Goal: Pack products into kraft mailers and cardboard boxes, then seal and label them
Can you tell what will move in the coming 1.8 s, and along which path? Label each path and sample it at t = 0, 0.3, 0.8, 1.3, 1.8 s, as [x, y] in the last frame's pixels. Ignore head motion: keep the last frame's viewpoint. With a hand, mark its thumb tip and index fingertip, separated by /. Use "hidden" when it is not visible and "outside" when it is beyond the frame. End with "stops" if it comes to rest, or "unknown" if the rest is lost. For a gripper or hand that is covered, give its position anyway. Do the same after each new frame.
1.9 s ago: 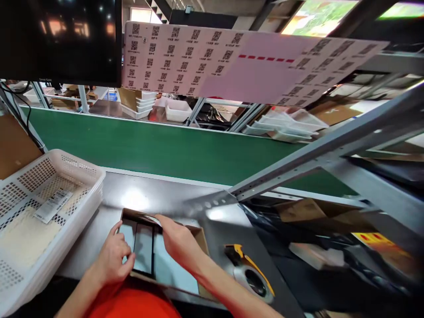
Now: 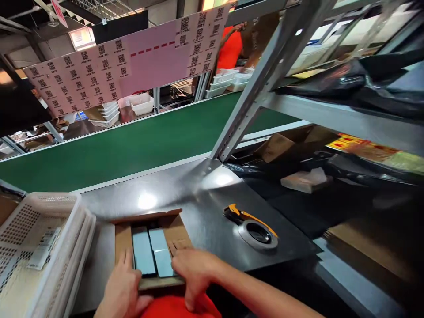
small brown cardboard box: [152, 251] [149, 247] [151, 252] [179, 247] [177, 247]
yellow tape dispenser with tape roll: [253, 229] [253, 229] [253, 229] [228, 237] [198, 246]
left hand: [139, 289]/[135, 279] [146, 263]/[142, 242] [128, 255]/[131, 244] [147, 233]/[153, 228] [147, 237]/[154, 229]

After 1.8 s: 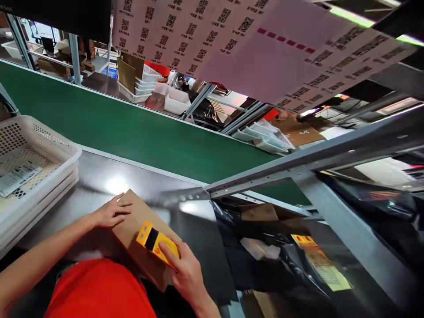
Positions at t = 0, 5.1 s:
yellow tape dispenser with tape roll: [159, 245] [152, 270]
left hand: [123, 217]/[132, 213] [160, 239]/[152, 240]
right hand: [175, 263]/[160, 245] [152, 291]/[157, 264]

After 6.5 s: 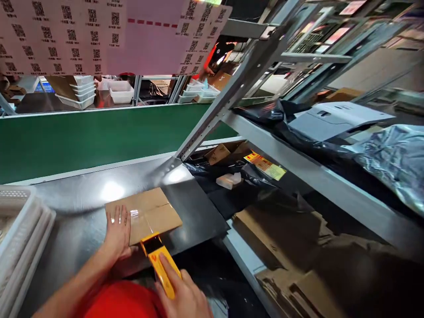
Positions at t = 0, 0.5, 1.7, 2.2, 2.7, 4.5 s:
small brown cardboard box: [143, 224] [137, 202] [132, 178] [131, 184] [131, 184] [122, 154]
yellow tape dispenser with tape roll: [162, 266] [143, 218] [141, 217] [170, 215] [159, 233] [141, 207]
left hand: [139, 244]/[130, 210] [124, 195]/[122, 184] [126, 195]/[123, 171] [124, 206]/[123, 178] [122, 204]/[122, 177] [115, 161]/[113, 144]
right hand: [163, 278]/[158, 251] [145, 231]/[144, 214] [145, 229]/[143, 214] [173, 232]/[166, 208] [165, 250]/[159, 227] [143, 218]/[140, 203]

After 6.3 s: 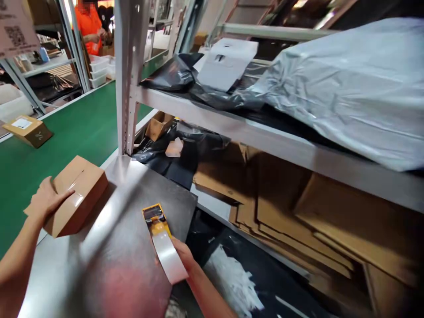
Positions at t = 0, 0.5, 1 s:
small brown cardboard box: [68, 196] [55, 257] outside
yellow tape dispenser with tape roll: [164, 242] outside outside

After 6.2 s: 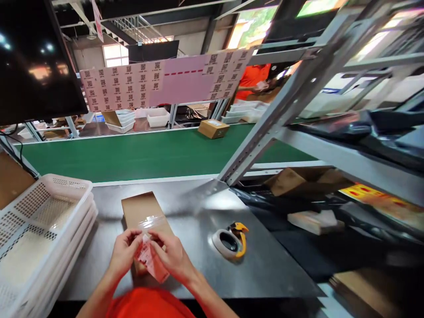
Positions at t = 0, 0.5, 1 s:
left hand: [144, 236]/[144, 235] [149, 241]/[148, 247] [151, 241]/[148, 248]
right hand: [151, 241]/[145, 233] [151, 243]/[144, 242] [151, 246]/[144, 246]

